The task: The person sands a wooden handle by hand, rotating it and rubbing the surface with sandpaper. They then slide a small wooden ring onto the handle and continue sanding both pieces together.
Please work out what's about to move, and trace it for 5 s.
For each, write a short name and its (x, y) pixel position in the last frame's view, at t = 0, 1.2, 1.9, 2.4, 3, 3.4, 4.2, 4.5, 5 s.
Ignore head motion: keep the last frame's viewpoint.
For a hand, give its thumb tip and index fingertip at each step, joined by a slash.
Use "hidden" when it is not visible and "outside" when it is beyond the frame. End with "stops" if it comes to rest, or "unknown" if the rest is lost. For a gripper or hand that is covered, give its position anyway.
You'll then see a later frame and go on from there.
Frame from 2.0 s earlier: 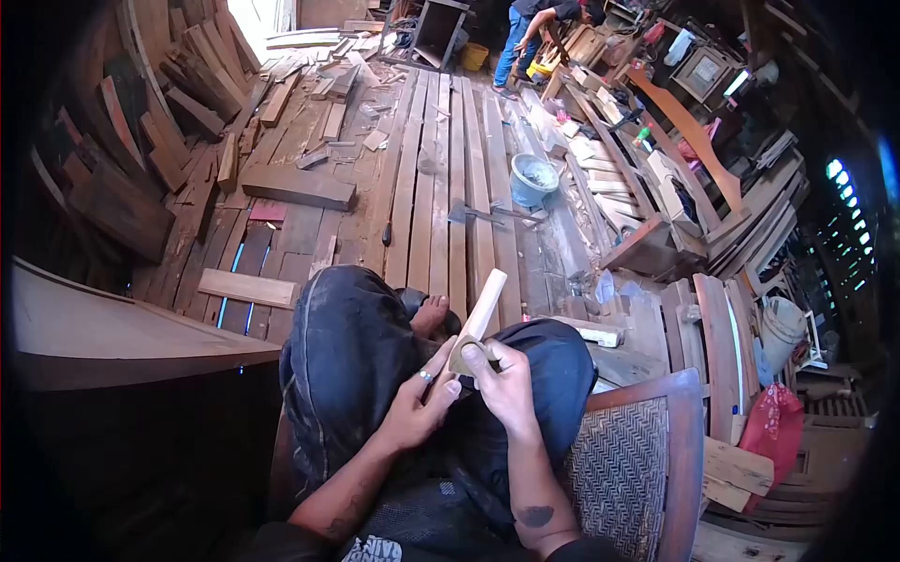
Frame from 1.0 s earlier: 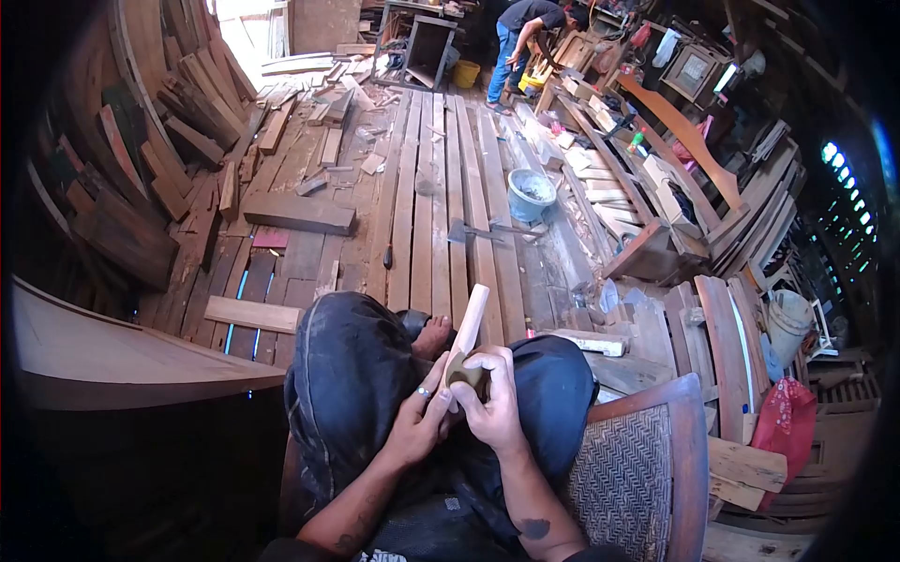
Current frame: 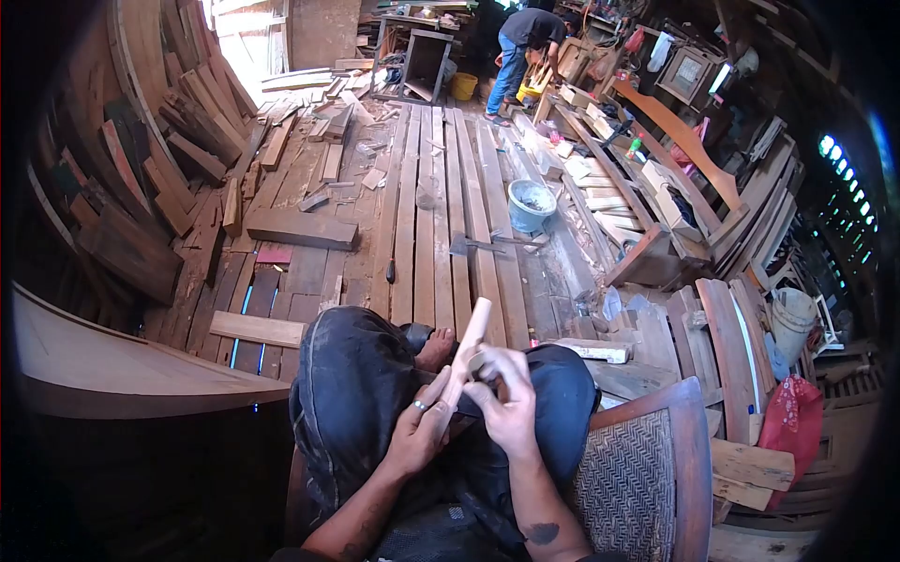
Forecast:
right hand: (464, 386)/(481, 350) (466, 371)/(478, 347) (465, 378)/(473, 353) (471, 375)/(479, 354) (475, 371)/(487, 348) (472, 372)/(482, 349) (478, 366)/(488, 343) stops

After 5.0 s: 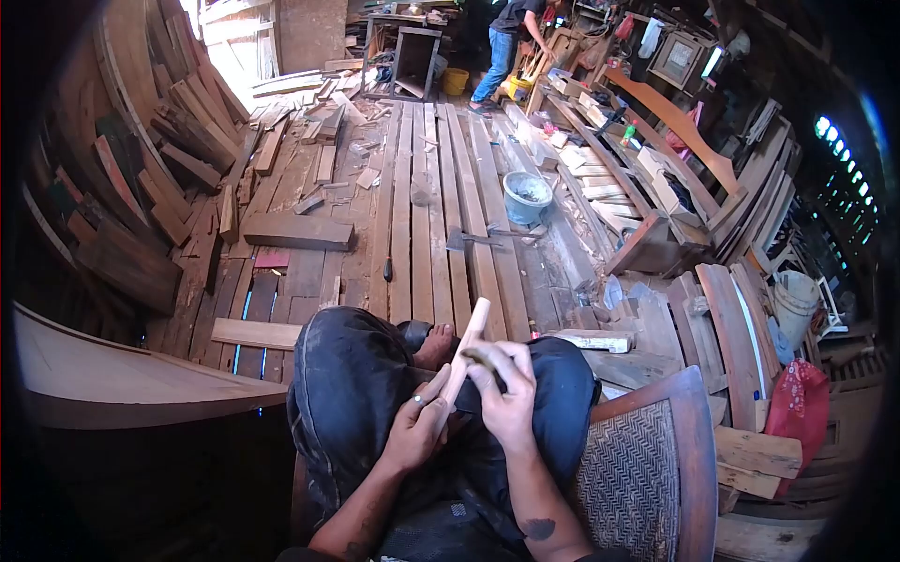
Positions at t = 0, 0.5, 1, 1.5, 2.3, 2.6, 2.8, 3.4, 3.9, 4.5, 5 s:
folded piece of sandpaper: (478, 358) (479, 353) (479, 360) (483, 350) (481, 363) (476, 363) (484, 349) (492, 341) (460, 368) (477, 340) (470, 360)
right hand: (474, 366)/(476, 348) (472, 360)/(477, 341) (470, 367)/(482, 344) (469, 360)/(487, 329) (468, 369)/(475, 351) (470, 365)/(475, 349) (475, 353)/(482, 338) (481, 346)/(493, 330) (448, 374)/(463, 351) (465, 347)/(481, 321) (461, 366)/(469, 339)

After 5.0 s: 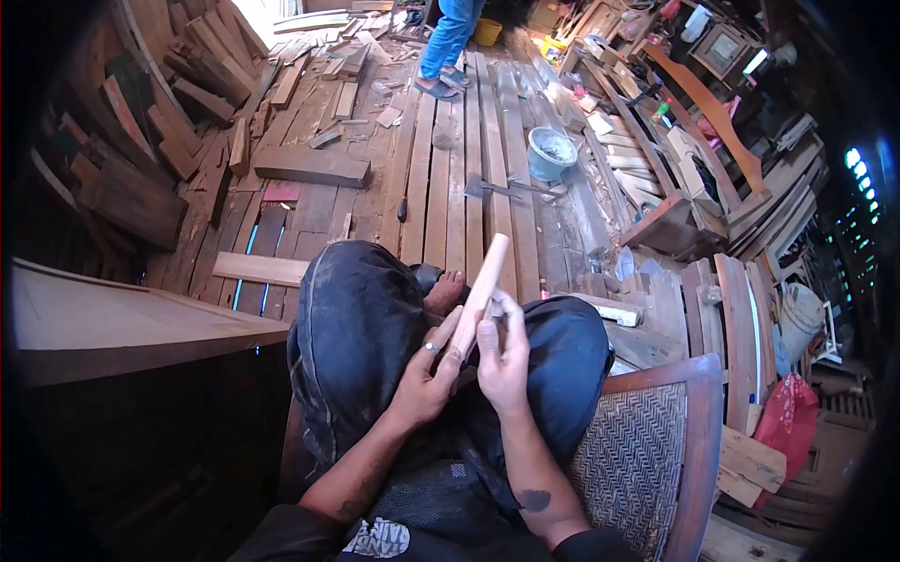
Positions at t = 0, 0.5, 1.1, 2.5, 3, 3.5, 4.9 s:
pale wooden handle: (474, 309) (497, 319) (495, 317) (491, 316) (500, 327) (491, 316) (489, 315)
folded piece of sandpaper: (494, 312) (525, 317) (513, 328) (494, 341) (512, 343) (494, 339) (489, 344)
left hand: (457, 353)/(459, 312) (469, 363)/(475, 325) (471, 352)/(476, 326) (469, 348)/(477, 320) (476, 357)/(484, 331) (471, 348)/(476, 316) (469, 347)/(477, 317)
right hand: (484, 318)/(494, 289) (534, 296)/(522, 274) (526, 307)/(510, 289) (514, 316)/(487, 310) (540, 308)/(517, 309) (507, 321)/(488, 320) (508, 323)/(489, 307)

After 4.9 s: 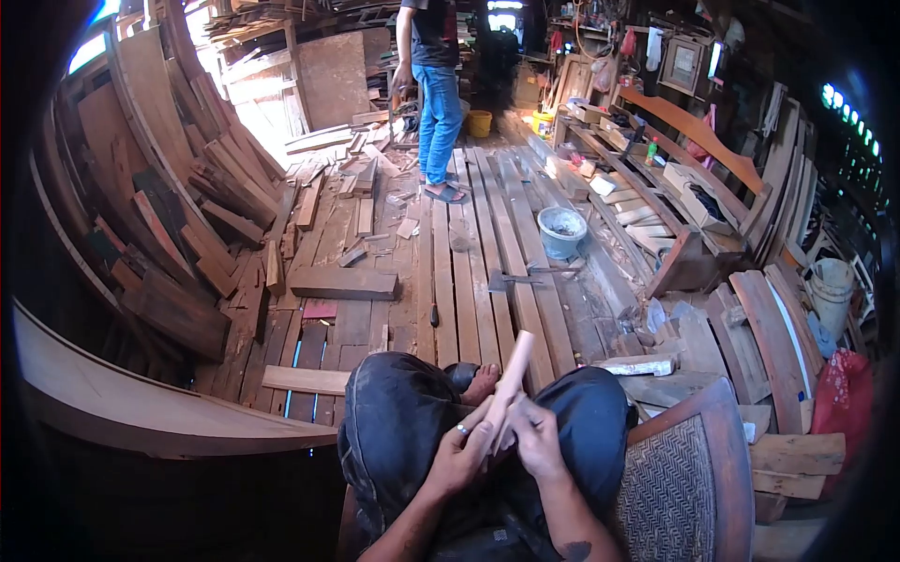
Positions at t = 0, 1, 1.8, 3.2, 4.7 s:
pale wooden handle: (503, 396) (515, 409) (515, 413) (501, 402) (483, 404)
folded piece of sandpaper: (509, 420) (530, 407) (533, 407) (541, 352) (507, 365)
left hand: (489, 425)/(495, 399) (489, 436)/(503, 415) (495, 436)/(506, 414) (475, 428)/(495, 410) (468, 426)/(479, 402)
right hand: (522, 400)/(506, 390) (550, 385)/(527, 370) (558, 380)/(532, 363) (528, 368)/(543, 333) (507, 369)/(504, 352)

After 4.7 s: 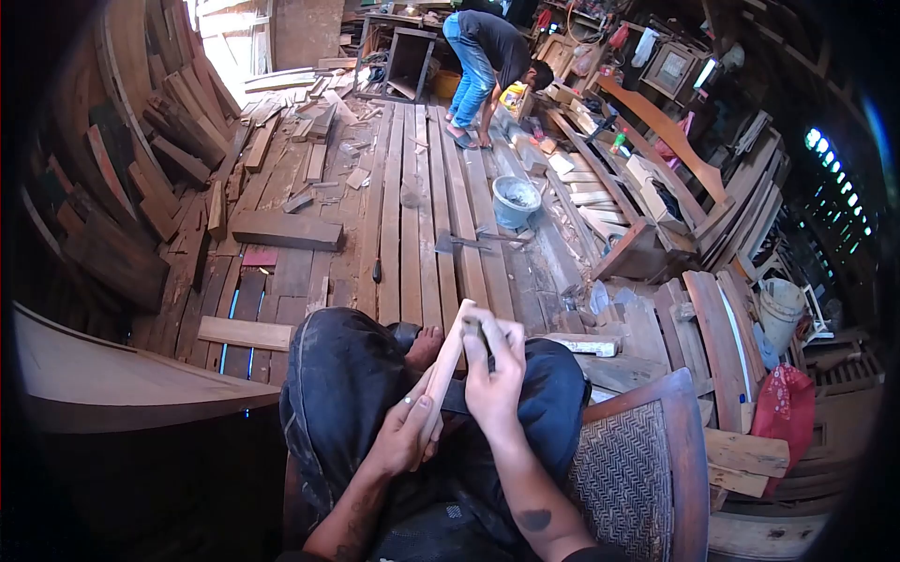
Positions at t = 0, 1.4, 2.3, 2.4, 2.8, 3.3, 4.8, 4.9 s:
folded piece of sandpaper: (474, 332) (480, 333) (464, 342) (481, 316) (468, 349) (489, 334) (476, 320) (471, 326)
right hand: (473, 336)/(472, 317) (476, 339)/(477, 323) (462, 351)/(461, 339) (478, 322)/(480, 308) (467, 356)/(467, 343) (487, 342)/(485, 330) (477, 330)/(477, 320) (471, 335)/(471, 326)

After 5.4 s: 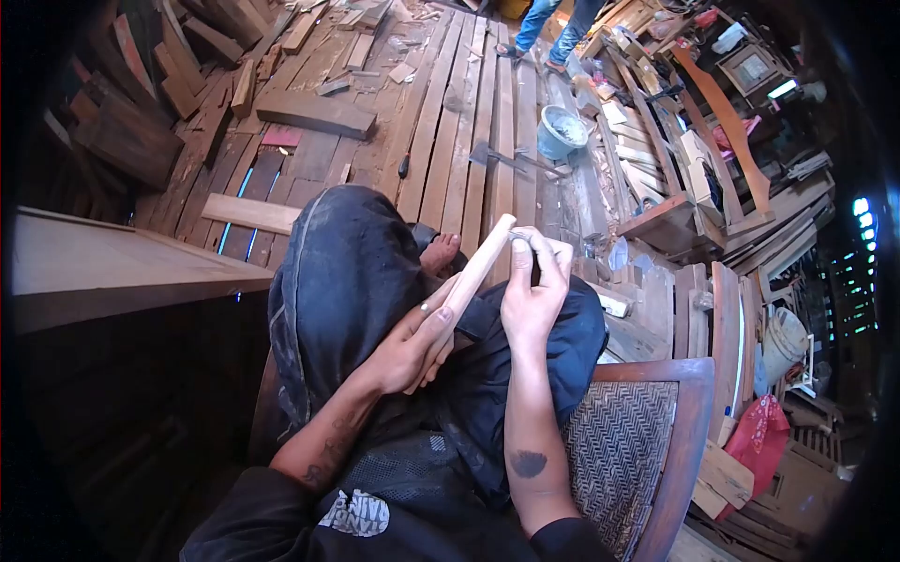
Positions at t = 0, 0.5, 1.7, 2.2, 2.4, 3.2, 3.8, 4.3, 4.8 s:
pale wooden handle: (464, 292) hidden (465, 291) (470, 294) (471, 294) (501, 299) (504, 300) (503, 298) (494, 282)
folded piece of sandpaper: (520, 236) (505, 249) (521, 241) (524, 254) (515, 267) (506, 261) (517, 257) (532, 254) (475, 269)
right hand: (519, 244)/(522, 233) (505, 254)/(507, 243) (517, 250)/(526, 230) (527, 254)/(527, 242) (535, 259)/(531, 248) (506, 272)/(499, 241) (516, 264)/(499, 264) (543, 265)/(519, 264) (486, 277)/(467, 280)

